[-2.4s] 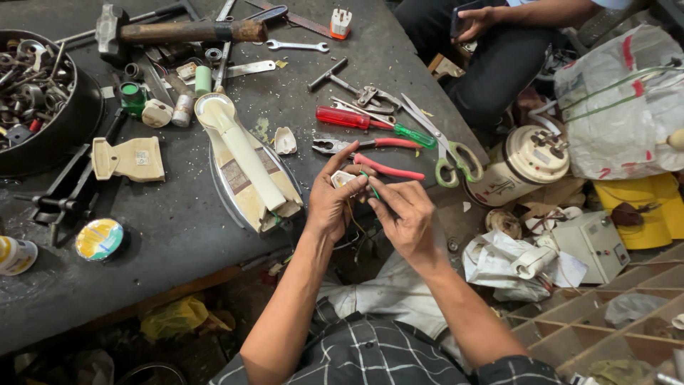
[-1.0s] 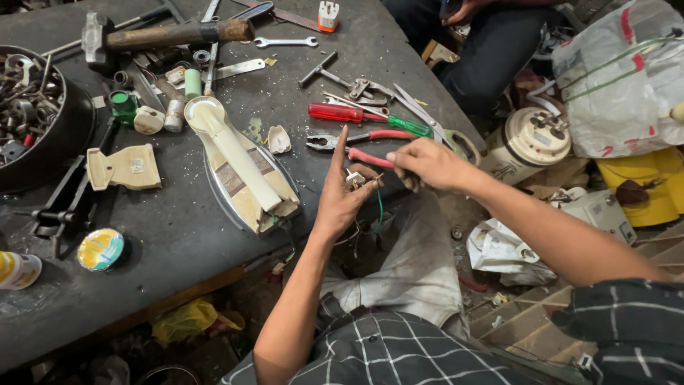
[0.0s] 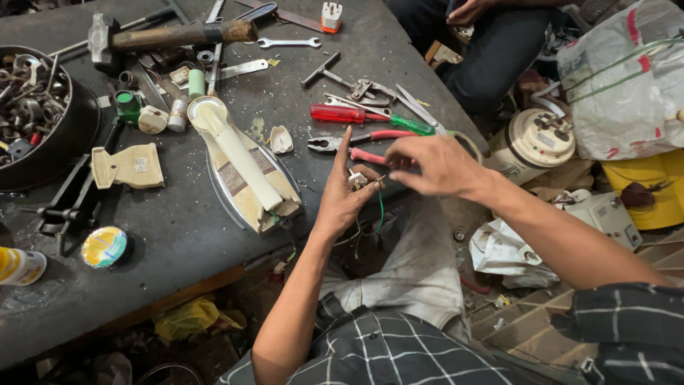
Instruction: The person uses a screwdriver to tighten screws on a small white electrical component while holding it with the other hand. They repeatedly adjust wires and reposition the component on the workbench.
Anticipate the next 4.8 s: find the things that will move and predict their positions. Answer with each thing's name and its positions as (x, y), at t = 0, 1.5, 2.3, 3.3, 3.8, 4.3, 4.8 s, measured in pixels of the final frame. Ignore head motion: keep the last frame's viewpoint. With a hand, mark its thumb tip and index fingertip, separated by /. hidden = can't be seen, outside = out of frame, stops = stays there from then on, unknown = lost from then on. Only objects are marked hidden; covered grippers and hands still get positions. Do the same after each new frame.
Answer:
small white electrical plug: (357, 180) (356, 177) (359, 174) (353, 191) stops
left hand: (379, 185)/(347, 125) (373, 184)/(345, 123) (382, 178)/(356, 129) (331, 166)/(358, 158) (328, 168)/(353, 161) (329, 169)/(352, 161) (333, 177)/(352, 167)
right hand: (389, 177)/(387, 157) (385, 176)/(378, 169) (384, 200)/(393, 182) (372, 199)/(369, 189) (362, 199)/(362, 188) stops

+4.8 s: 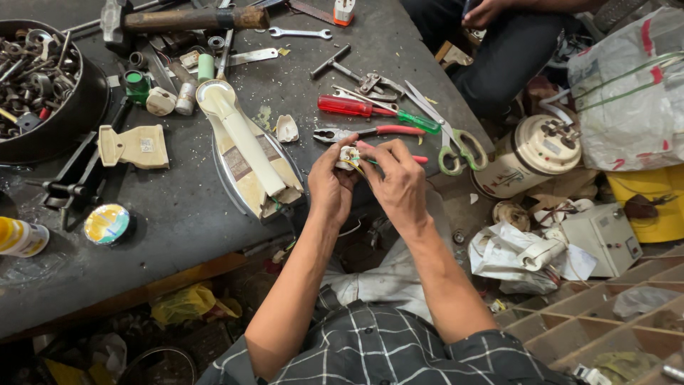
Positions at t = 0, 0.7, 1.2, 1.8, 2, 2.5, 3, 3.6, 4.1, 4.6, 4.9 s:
small white electrical plug: (348, 158) (361, 158) (363, 155) (359, 153) (359, 154) (357, 152) (359, 149) (363, 147) (368, 147) (379, 161) (393, 174)
green wire: hidden (394, 168) (397, 162) (387, 156) (387, 157) (384, 154) (386, 152) (390, 155) (392, 157) (410, 166) (423, 182)
left hand: (333, 141)/(354, 133) (348, 137)/(370, 132) (349, 142)/(370, 133) (349, 144)/(367, 131) (349, 144)/(366, 132) (349, 141)/(366, 130) (348, 138)/(366, 127) (353, 132)/(371, 125) (357, 129)/(374, 124) (368, 142)/(388, 138) (383, 153)/(402, 150)
right hand: (360, 161)/(363, 148) (370, 155)/(379, 151) (378, 152)/(380, 145) (366, 150)/(369, 141) (362, 146)/(370, 142) (364, 146)/(369, 141) (369, 146)/(371, 135) (372, 145)/(377, 140) (376, 150)/(379, 142) (395, 161)/(401, 150) (406, 174)/(417, 170)

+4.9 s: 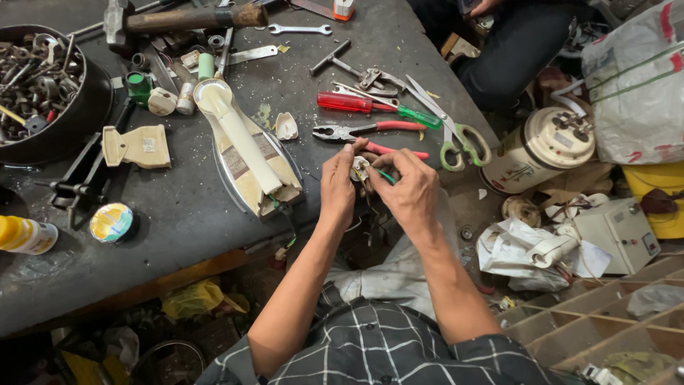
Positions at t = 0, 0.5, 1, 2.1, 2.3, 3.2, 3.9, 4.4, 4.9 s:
small white electrical plug: (359, 168) (371, 178) (374, 185) (387, 179) (387, 181) (395, 168) (393, 153) (380, 160) (376, 161)
green wire: (387, 176) (396, 193) hidden (418, 192) (419, 195) (436, 201) (424, 152) (411, 159) (418, 186)
left hand: (347, 146)/(369, 142) (360, 155)/(380, 149) (362, 162)/(383, 155) (374, 152)/(397, 151) (375, 155)/(398, 152) (384, 140)/(406, 139) (383, 129)/(402, 126) (366, 136)/(387, 133) (364, 136)/(384, 133)
right hand: (368, 168)/(379, 163) (378, 181)/(389, 180) (388, 189)/(393, 185) (402, 182)/(412, 180) (402, 186)/(412, 183) (414, 171)/(419, 163) (406, 150)/(415, 143) (397, 157)/(401, 148) (390, 160)/(398, 155)

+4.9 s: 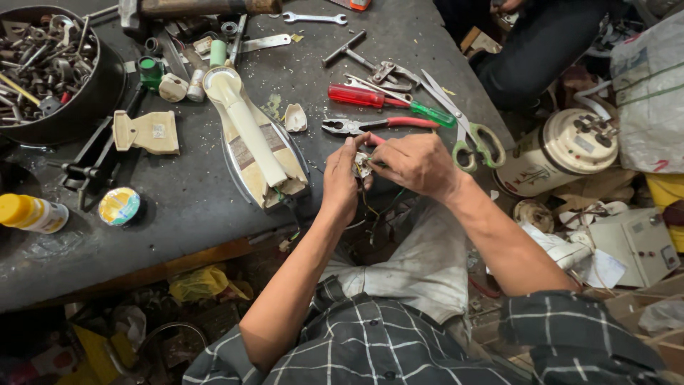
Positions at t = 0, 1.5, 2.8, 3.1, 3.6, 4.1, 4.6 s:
small white electrical plug: (362, 165) (320, 142) (292, 156) (293, 165) (296, 174) (312, 187) (299, 185)
green wire: (400, 195) (346, 168) hidden hidden hidden hidden hidden
left hand: (350, 138)/(373, 136) (305, 117)/(330, 113) (274, 135)/(297, 124) (274, 144)/(291, 127) (313, 190)/(296, 125) (330, 198)/(306, 134) (318, 194)/(293, 134)
right hand: (373, 165)/(382, 161) (320, 135)/(326, 126) (290, 163)/(285, 135) (289, 176)/(282, 147) (317, 188)/(317, 155) (322, 190)/(325, 178) (300, 188)/(304, 177)

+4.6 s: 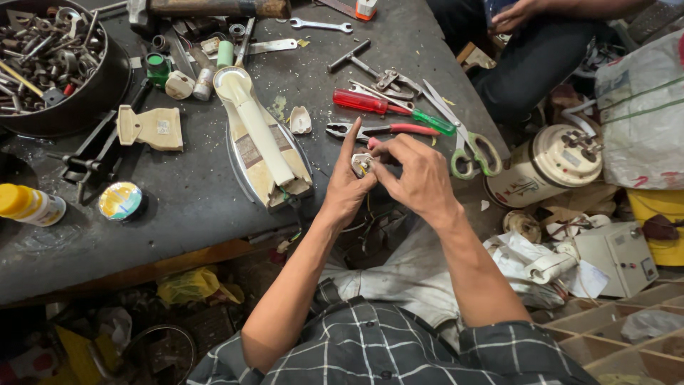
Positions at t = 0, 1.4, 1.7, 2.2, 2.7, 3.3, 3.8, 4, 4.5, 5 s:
small white electrical plug: (361, 165) (355, 159) (353, 158) (361, 159) (370, 158) (382, 139) (376, 149) (372, 148) (372, 146) (374, 167)
green wire: hidden (365, 161) (380, 162) (395, 177) (412, 192) (423, 163) (419, 173) (414, 174) (410, 178) (393, 166)
left hand: (382, 172)/(357, 121) (369, 167)/(356, 122) (370, 165)/(352, 121) (378, 163)/(360, 119) (386, 169)/(373, 123) (398, 149)/(387, 108) (392, 160)/(378, 117) (387, 161)/(375, 118) (385, 156)/(375, 113) (386, 171)/(371, 129)
right hand: (374, 163)/(378, 154) (373, 161)/(373, 151) (369, 163)/(372, 152) (376, 160)/(378, 151) (383, 156)/(392, 149) (402, 133)/(397, 121) (394, 139)/(391, 138) (391, 139)/(389, 138) (386, 142)/(388, 135) (400, 171)/(394, 155)

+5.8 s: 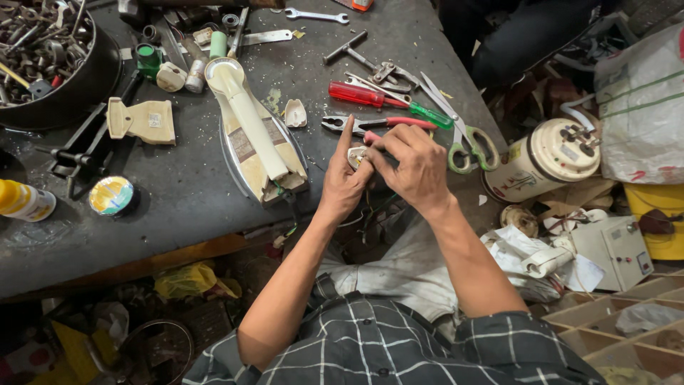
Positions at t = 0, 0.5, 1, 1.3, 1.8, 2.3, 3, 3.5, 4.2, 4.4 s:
small white electrical plug: (357, 157) (371, 154) (394, 143) (396, 144) (398, 151) (394, 154) (385, 168) (384, 167) (381, 151) (382, 150)
green wire: (405, 164) (415, 168) (436, 155) (436, 157) (437, 165) (434, 168) (427, 184) (426, 183) (422, 165) (423, 164)
green-handled screwdriver: (415, 108) (427, 106) (537, 133) (516, 156) (500, 161) (497, 166) (483, 180) (488, 168) (475, 152) (478, 150)
left hand: (370, 160)/(349, 115) (382, 155)/(358, 114) (405, 145)/(381, 103) (405, 146)/(382, 107) (407, 154)/(383, 114) (403, 156)/(380, 116) (396, 170)/(370, 128) (394, 169)/(368, 127) (391, 154)/(366, 113) (393, 152)/(367, 111)
right hand: (369, 152)/(378, 147) (443, 117)/(445, 99) (566, 130)/(624, 112) (540, 158)/(593, 146) (521, 166)/(569, 156) (514, 172)/(560, 164) (507, 198)/(565, 166) (512, 176)/(586, 139) (497, 155)/(558, 120) (492, 148)/(565, 116)

